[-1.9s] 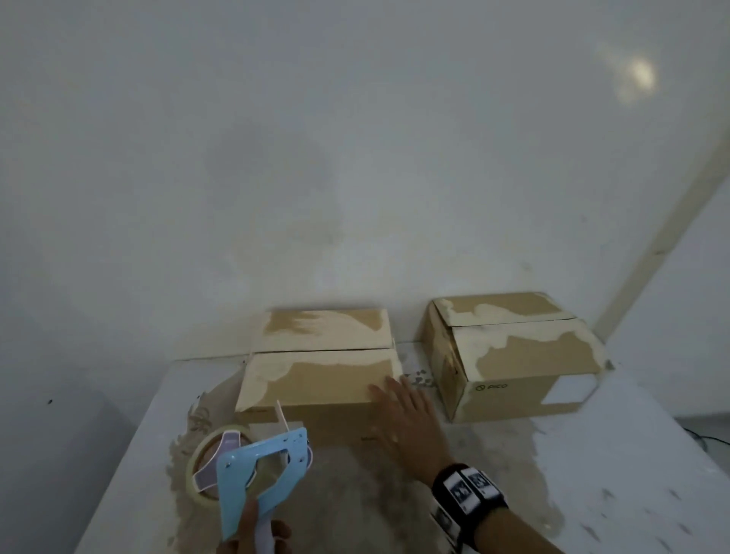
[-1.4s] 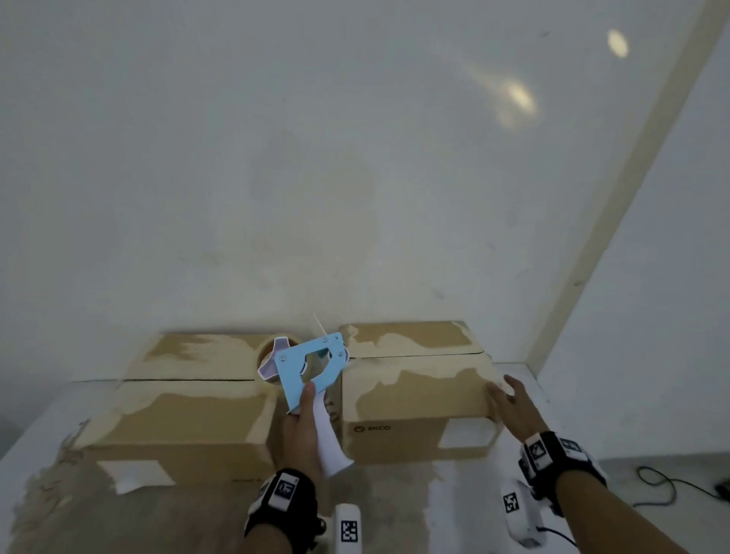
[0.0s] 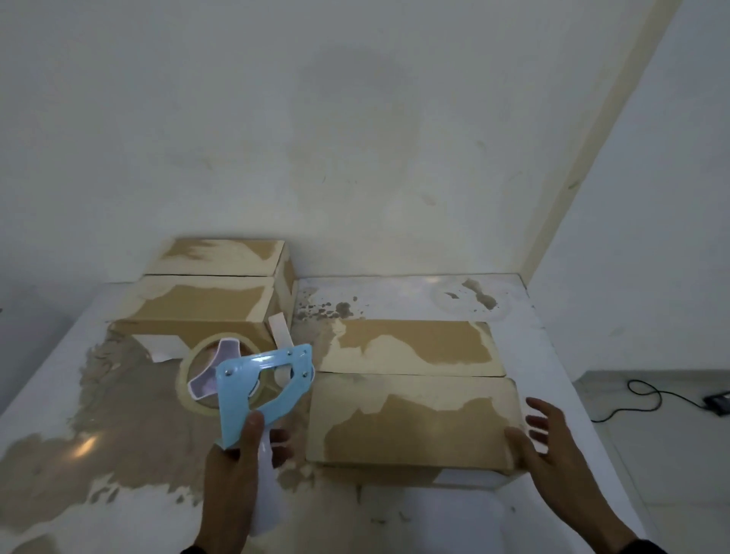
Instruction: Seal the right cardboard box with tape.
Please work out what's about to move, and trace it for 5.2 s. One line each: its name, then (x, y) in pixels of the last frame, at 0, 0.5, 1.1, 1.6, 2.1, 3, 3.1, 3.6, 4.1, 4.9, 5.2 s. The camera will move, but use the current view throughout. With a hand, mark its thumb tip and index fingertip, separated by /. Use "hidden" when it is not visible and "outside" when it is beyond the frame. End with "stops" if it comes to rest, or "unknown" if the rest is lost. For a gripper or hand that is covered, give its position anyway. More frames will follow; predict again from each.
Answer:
blue tape dispenser with tape roll: (251, 386) (369, 321) (471, 342) (482, 351) (474, 351) (397, 339) (388, 344) (380, 352) (378, 353) (375, 353) (407, 352)
left hand: (258, 404)/(272, 404) (366, 358)/(364, 336) (393, 318)/(412, 344) (399, 336)/(415, 363) (402, 358)/(415, 360) (311, 353)/(310, 356) (309, 358)/(309, 360) (307, 364)/(309, 372) (311, 376)/(317, 383) (322, 366)/(328, 352) (323, 367)/(325, 356)
right hand: (512, 432)/(521, 403) (395, 369)/(369, 359) (482, 360)/(462, 380) (496, 351)/(472, 389) (477, 372)/(471, 398) (424, 365)/(414, 350) (420, 366)/(410, 350) (409, 373)/(404, 359) (403, 373)/(403, 361) (411, 370)/(408, 359) (448, 372)/(441, 361)

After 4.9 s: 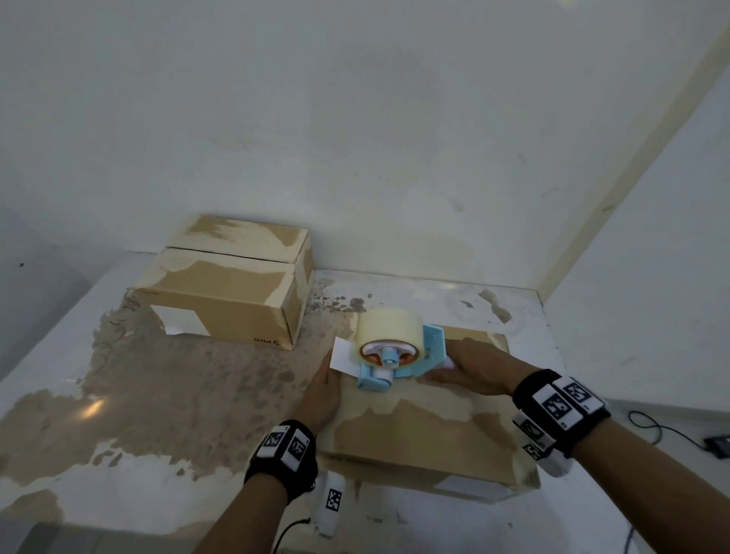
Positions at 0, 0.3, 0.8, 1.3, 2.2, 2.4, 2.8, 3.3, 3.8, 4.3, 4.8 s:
blue tape dispenser with tape roll: (391, 352) (424, 355) (464, 362) (472, 367) (554, 380) (586, 397) (580, 396) (582, 393) (605, 390) (574, 401) (661, 403)
left hand: (337, 358)/(343, 345) (337, 359)/(339, 349) (396, 381)/(386, 343) (414, 394)/(403, 354) (450, 394)/(449, 362) (451, 393)/(447, 363) (508, 435)/(496, 396) (508, 431)/(502, 388) (513, 432)/(501, 389) (513, 434)/(500, 390) (516, 430)/(512, 386)
right hand: (427, 374)/(423, 362) (465, 380)/(456, 368) (504, 394)/(490, 379) (520, 390)/(526, 381) (600, 411)/(615, 407) (620, 427)/(629, 424) (603, 430)/(614, 428) (610, 418)/(625, 416) (633, 414)/(647, 412) (623, 421)/(642, 418) (655, 441)/(677, 459)

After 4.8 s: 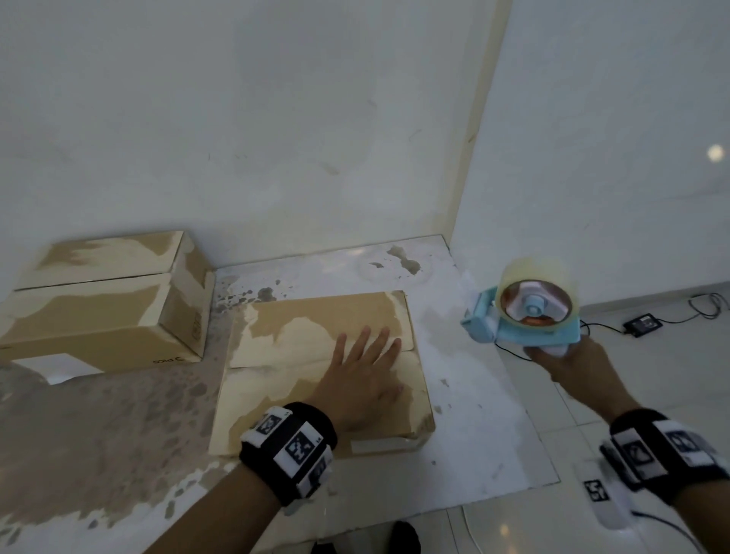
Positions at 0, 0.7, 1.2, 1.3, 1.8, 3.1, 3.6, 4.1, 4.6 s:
blue tape dispenser with tape roll: (530, 316) (535, 307) (508, 320) (506, 322) (484, 300) (440, 286) (460, 336) (457, 335) (475, 360)
left hand: (399, 381)/(396, 340) (439, 276)/(453, 324) (431, 307)/(440, 318) (429, 309)/(434, 319) (420, 279)/(419, 284) (390, 288)/(398, 290) (385, 287)/(399, 297) (390, 283)/(398, 304) (391, 285)/(396, 305)
right hand: (530, 352)/(549, 362) (501, 342)/(514, 372) (485, 357)/(500, 383) (484, 364)/(498, 398) (458, 340)/(454, 374) (418, 324)/(420, 340) (433, 379)/(437, 397) (433, 375)/(439, 389) (452, 410)/(458, 435)

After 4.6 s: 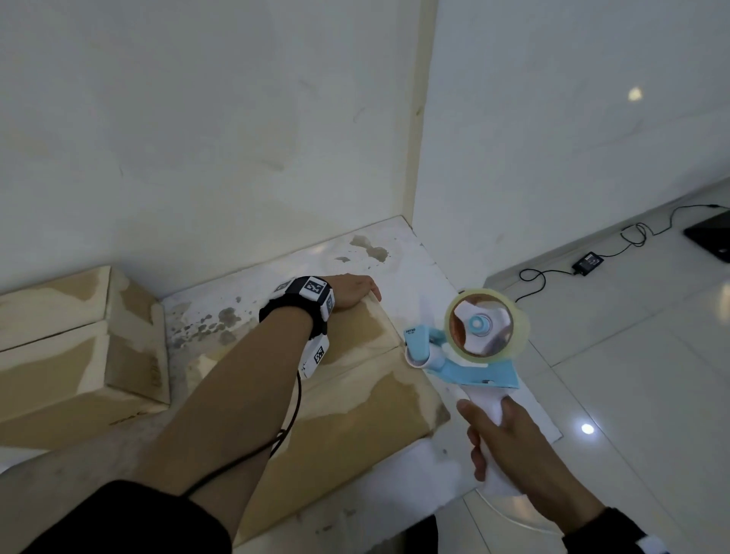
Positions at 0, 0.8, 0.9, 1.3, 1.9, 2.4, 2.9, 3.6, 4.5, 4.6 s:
blue tape dispenser with tape roll: (473, 347) (520, 417) (517, 418) (529, 442) (531, 497) (558, 401) (539, 348) (364, 331) (114, 438) (94, 447)
left hand: (367, 282)/(376, 301) (410, 347)/(416, 347) (413, 368)/(418, 367) (413, 366)/(417, 364) (412, 364)/(418, 364) (445, 431)/(452, 417) (441, 448)/(445, 436) (393, 364)/(398, 349) (129, 458)/(190, 476) (117, 456)/(186, 478)
right hand: (461, 404)/(473, 428) (512, 478)/(535, 524) (510, 476)/(534, 527) (527, 510)/outside outside (551, 459)/(573, 494) (534, 400)/(555, 431) (395, 404)/(402, 372) (202, 352)/(209, 370) (189, 354)/(197, 369)

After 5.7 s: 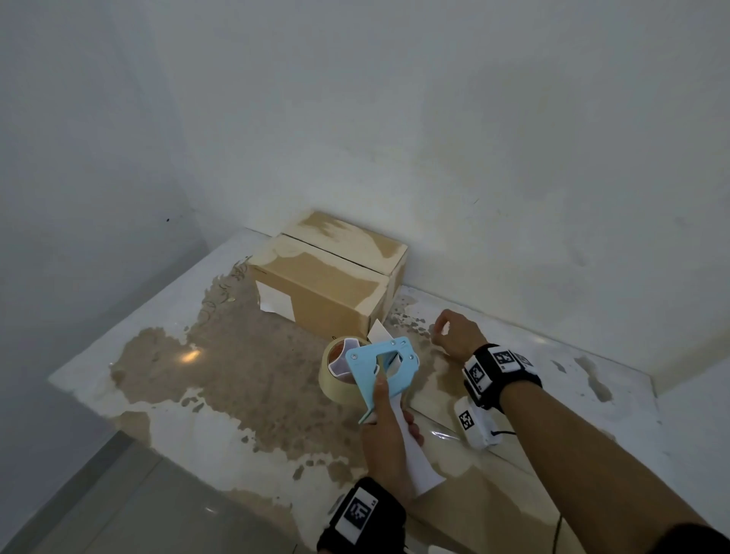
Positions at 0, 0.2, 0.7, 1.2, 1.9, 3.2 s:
blue tape dispenser with tape roll: (371, 371) (372, 373) (372, 374) (373, 381) (313, 478) outside
left hand: (389, 378)/(414, 404) (387, 380)/(414, 409) (387, 378)/(412, 405) (386, 383)/(403, 414) (314, 498)/(337, 525) outside
right hand: (437, 338)/(436, 335) (433, 336)/(427, 342) (434, 344)/(442, 365) (436, 352)/(423, 357) (436, 352)/(422, 355) (438, 357)/(424, 363)

